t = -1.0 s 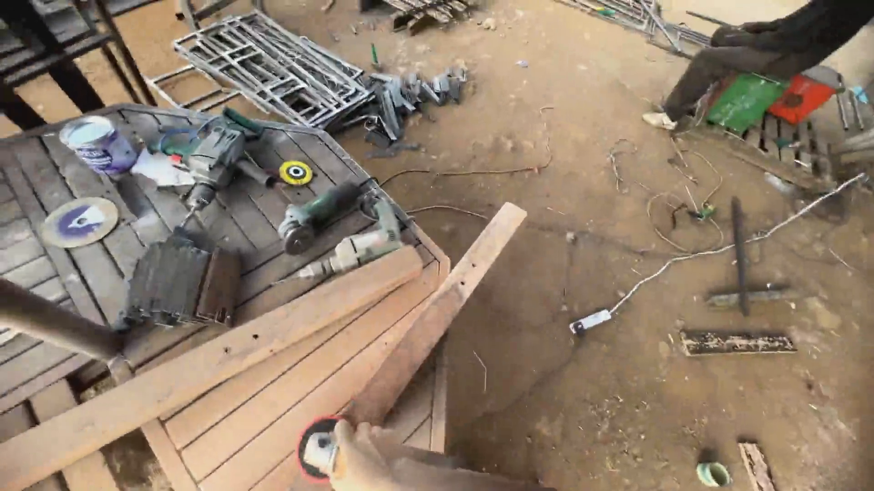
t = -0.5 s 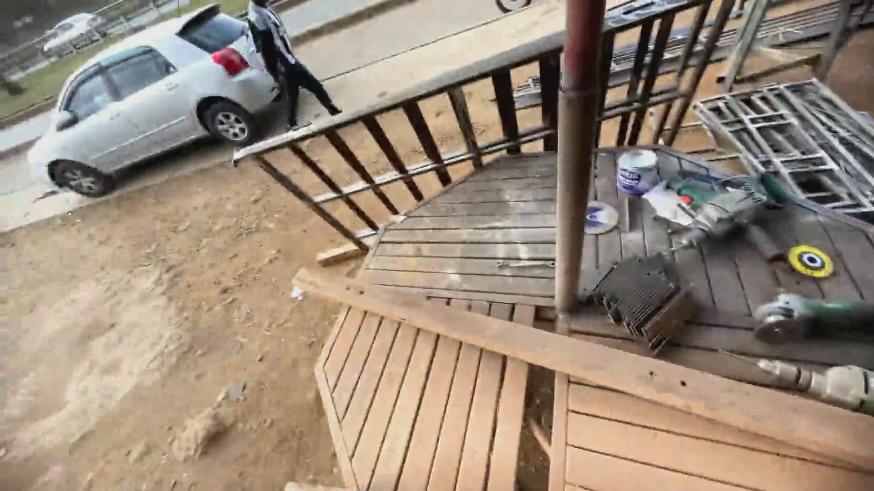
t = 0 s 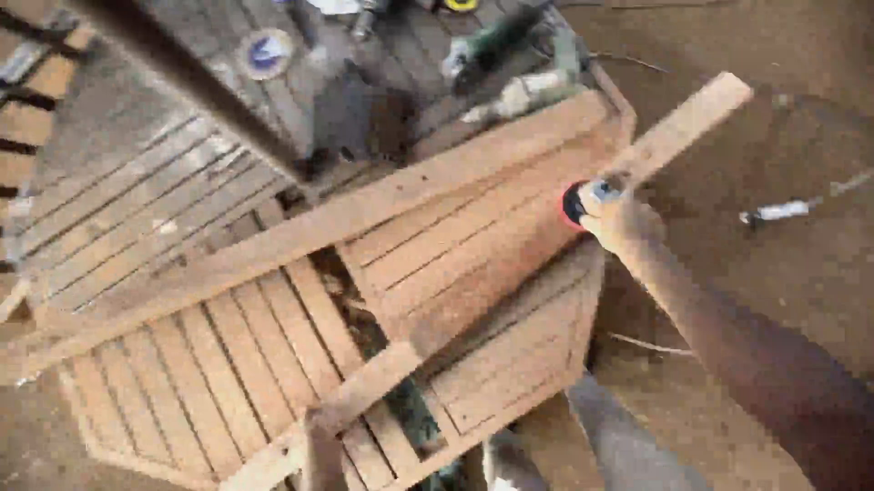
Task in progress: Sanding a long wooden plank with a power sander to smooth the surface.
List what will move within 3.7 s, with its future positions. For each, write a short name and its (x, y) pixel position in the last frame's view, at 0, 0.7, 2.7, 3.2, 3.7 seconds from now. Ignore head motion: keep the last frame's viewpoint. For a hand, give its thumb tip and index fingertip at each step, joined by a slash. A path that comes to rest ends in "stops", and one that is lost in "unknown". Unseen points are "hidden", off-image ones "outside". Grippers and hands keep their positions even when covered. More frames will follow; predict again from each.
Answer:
power sander with red disc: (590, 202) (611, 187) (722, 107) (704, 125) (685, 144)
right hand: (578, 247)/(615, 231) (604, 212)/(639, 195) (723, 122)/(754, 82) unknown

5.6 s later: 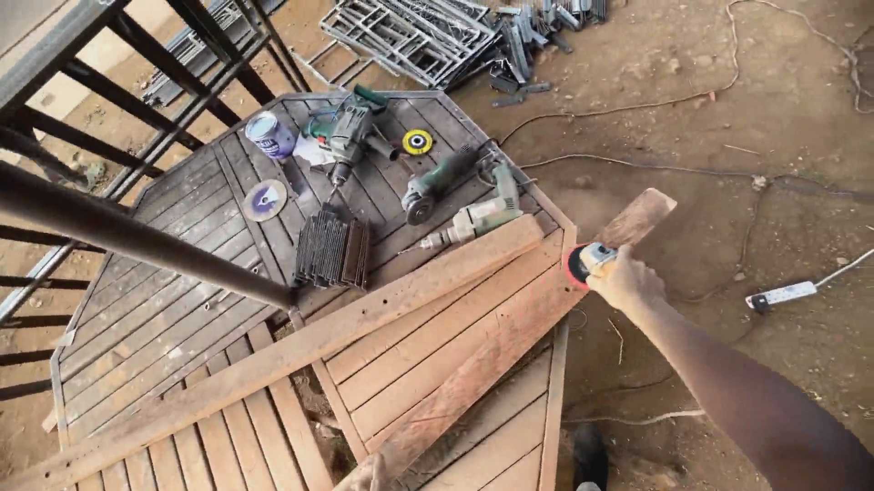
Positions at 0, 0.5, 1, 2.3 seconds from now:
power sander with red disc: (590, 262) (566, 278) (670, 189) outside
right hand: (589, 282)/(618, 262) (573, 297)/(589, 275) (671, 205)/(713, 178) outside

